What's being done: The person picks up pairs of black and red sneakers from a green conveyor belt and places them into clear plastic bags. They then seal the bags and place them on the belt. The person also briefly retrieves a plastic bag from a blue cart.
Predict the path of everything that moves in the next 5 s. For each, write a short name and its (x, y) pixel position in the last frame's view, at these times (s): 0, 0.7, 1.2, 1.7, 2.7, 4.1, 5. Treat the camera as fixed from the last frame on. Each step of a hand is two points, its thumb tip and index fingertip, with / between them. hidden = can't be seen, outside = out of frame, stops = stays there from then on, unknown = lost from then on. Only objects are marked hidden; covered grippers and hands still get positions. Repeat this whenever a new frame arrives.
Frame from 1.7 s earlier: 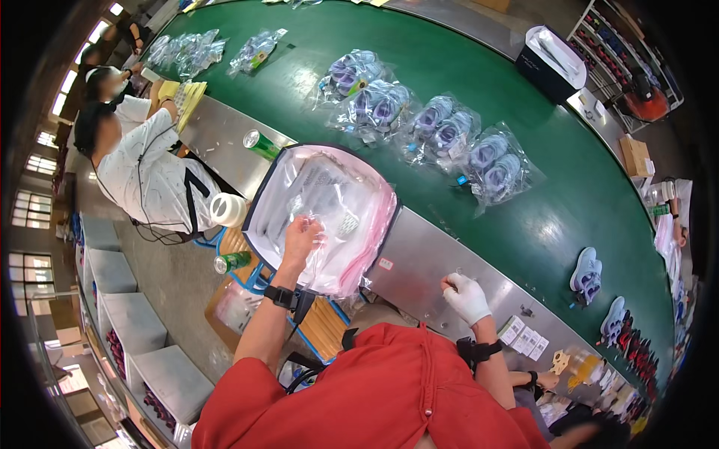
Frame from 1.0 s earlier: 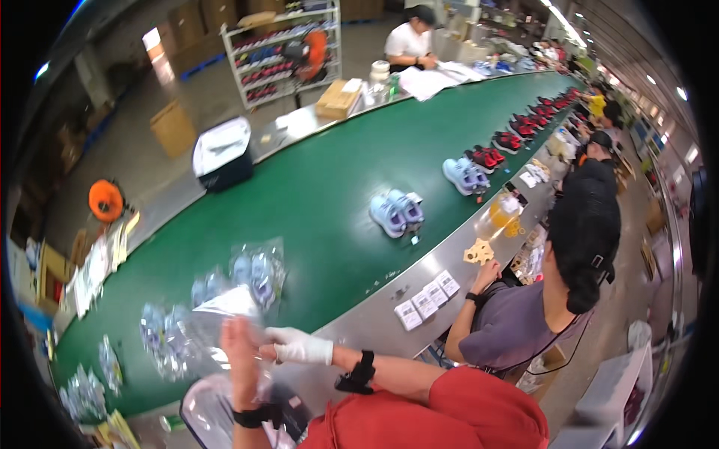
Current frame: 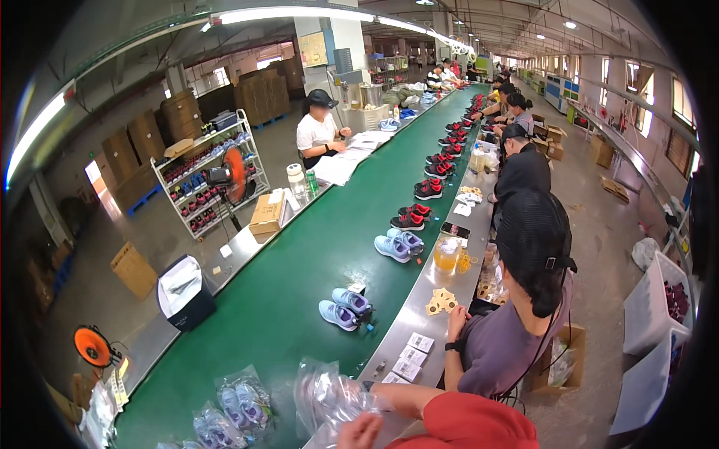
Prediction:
pair of light blue sneakers: (345, 309) (345, 309) (346, 316) (313, 380) (300, 395) (274, 394) (274, 394)
clear plastic bag: (331, 402) (307, 393) (313, 380) (285, 388) (298, 388) (275, 392) (275, 392)
left hand: (379, 422)/(380, 416) (266, 380)/(270, 391) (279, 369)/(280, 378) (267, 375)/(270, 381) (290, 392)/(297, 404) (279, 397)/(283, 397) (271, 384)/(275, 384)
right hand: (324, 407)/(317, 400) (320, 367)/(317, 366) (353, 339)/(355, 330) (332, 375)/(337, 376) (303, 411)/(303, 405) (317, 408)/(310, 396) (319, 388)/(313, 385)

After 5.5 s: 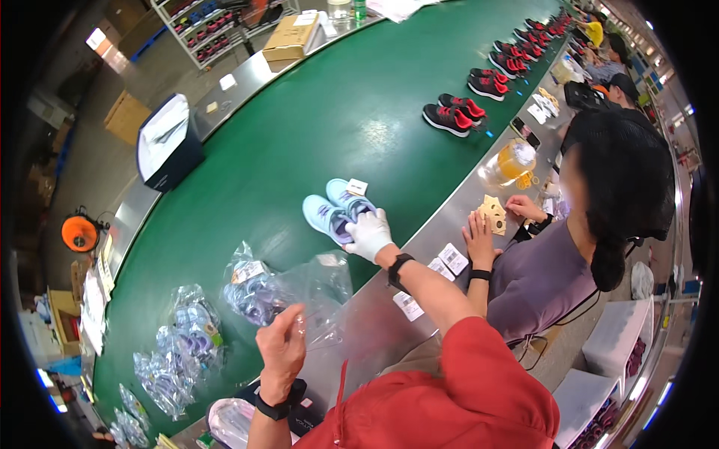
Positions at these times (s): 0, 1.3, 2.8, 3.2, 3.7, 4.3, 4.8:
pair of light blue sneakers: (340, 213) (324, 318) (262, 254) (262, 254) (262, 254) hidden hidden
clear plastic bag: (311, 297) (322, 296) (267, 261) (267, 261) (267, 261) hidden hidden
left hand: (295, 318)/(296, 309) (372, 375)/(378, 368) (360, 404)/(359, 401) (376, 407)/(374, 405) (410, 416)/(411, 413) (373, 435)/(368, 434) (377, 432)/(368, 436)
right hand: (347, 245)/(355, 234) (340, 341)/(341, 332) (358, 359)/(346, 346) (358, 354)/(343, 344) (359, 346)/(344, 338) (355, 358)/(340, 351) (346, 380)/(338, 382)

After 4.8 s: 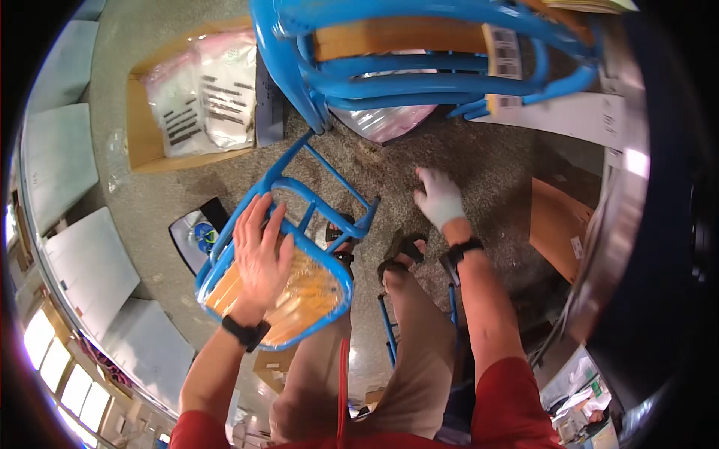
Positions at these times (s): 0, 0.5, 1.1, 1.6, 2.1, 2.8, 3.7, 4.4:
bunch of clear plastic bags: hidden hidden (413, 165) (413, 165) (411, 172) (412, 168) (413, 165) (435, 389)
navy fabric bin with pale lining: (382, 112) (385, 92) (415, 164) stops
left hand: (286, 237)/(281, 208) (288, 245)/(279, 216) (283, 242)/(272, 209) (280, 246)/(260, 207) (278, 245)/(259, 208) (268, 251)/(240, 212) (281, 235)/(271, 203) (416, 409)/(455, 368)
right hand: (418, 193)/(420, 173) (409, 138)/(409, 136) (421, 196)/(420, 184) (429, 199)/(426, 194) (429, 202)/(425, 194) (421, 193)/(418, 187) (434, 182)/(430, 174) (433, 411)/(423, 380)

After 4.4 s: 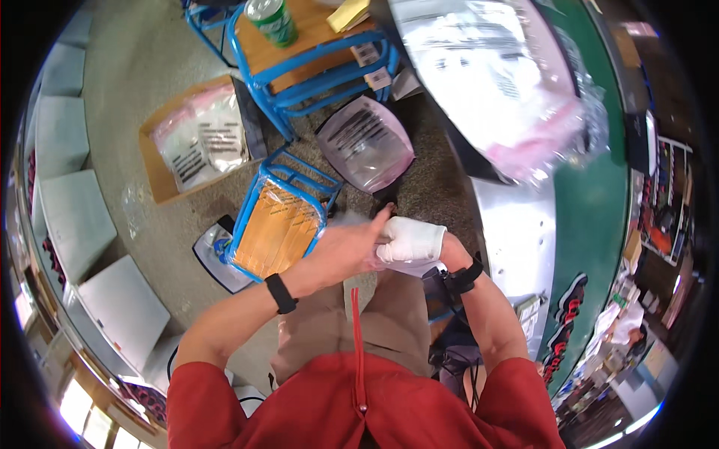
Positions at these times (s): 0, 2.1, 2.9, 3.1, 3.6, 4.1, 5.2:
pair of black and red sneakers: (572, 299) (572, 299) (572, 299) (572, 299) (572, 299) (572, 299) (579, 262)
clear plastic bag: hidden (590, 249) (595, 193) (583, 170) (611, 210) (603, 216) (600, 216)
bunch of clear plastic bags: (388, 249) (630, 178) (623, 189) (624, 137) (630, 153) (628, 167) (620, 162)
left hand: (376, 262)/(383, 218) (640, 229)/(622, 230) (633, 219)/(628, 216) (641, 155)/(634, 152) (649, 176)/(639, 175) (646, 186)/(635, 183) (642, 193)/(633, 190)
right hand: (382, 252)/(375, 241) (595, 308)/(598, 311) (584, 199)/(580, 189) (584, 179)/(577, 176) (646, 228)/(643, 214) (630, 268)/(624, 258) (567, 263)/(569, 267)

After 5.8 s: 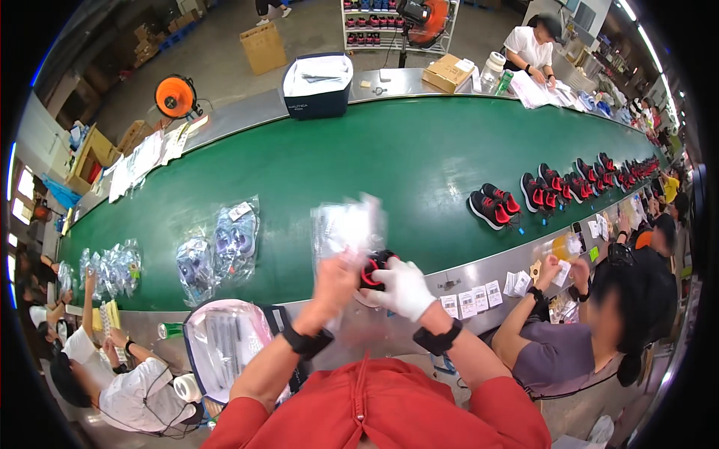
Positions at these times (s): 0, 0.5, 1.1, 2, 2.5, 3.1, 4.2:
pair of black and red sneakers: (372, 267) (362, 271) (400, 254) (419, 223) stops
clear plastic bag: (343, 236) (354, 250) (404, 255) (421, 224) stops
clear plastic bag: hidden hidden hidden (382, 282) (359, 259) (358, 272) (351, 312)
bunch of clear plastic bags: (357, 228) (410, 249) (365, 215) (388, 219) (322, 210) (351, 248) (328, 259)
left hand: (360, 257)/(360, 254) (404, 271)/(411, 267) (368, 247)/(365, 249) (375, 225)/(380, 229) (325, 232)/(331, 229) (337, 274)/(331, 279) (325, 277)/(325, 282)
right hand: (370, 291)/(376, 278) (359, 310)/(355, 296) (373, 269)/(378, 267) (386, 260)/(383, 268) (382, 277)/(391, 258) (348, 297)/(353, 274) (344, 319)/(346, 312)

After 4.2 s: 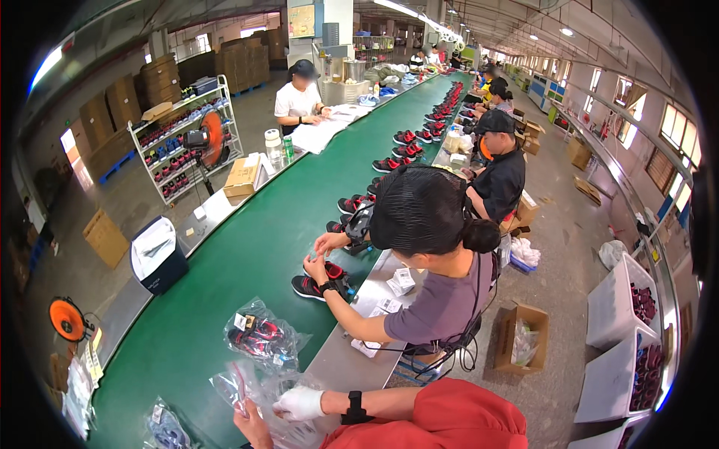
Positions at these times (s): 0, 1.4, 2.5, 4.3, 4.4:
pair of black and red sneakers: (319, 282) (319, 282) (265, 365) (251, 328) (251, 328)
clear plastic bag: (286, 410) (261, 412) (265, 395) (254, 324) (254, 324)
bunch of clear plastic bags: (238, 387) (210, 384) (208, 352) (257, 354) (252, 358)
left hand: (247, 400)/(252, 404) (220, 397)/(227, 403) (216, 366)/(221, 366) (276, 355)/(271, 354) (270, 362)/(267, 362)
right hand: (286, 418)/(284, 413) (288, 359)/(289, 356) (289, 366)/(295, 362) (263, 354)/(261, 344) (266, 359)/(264, 350)

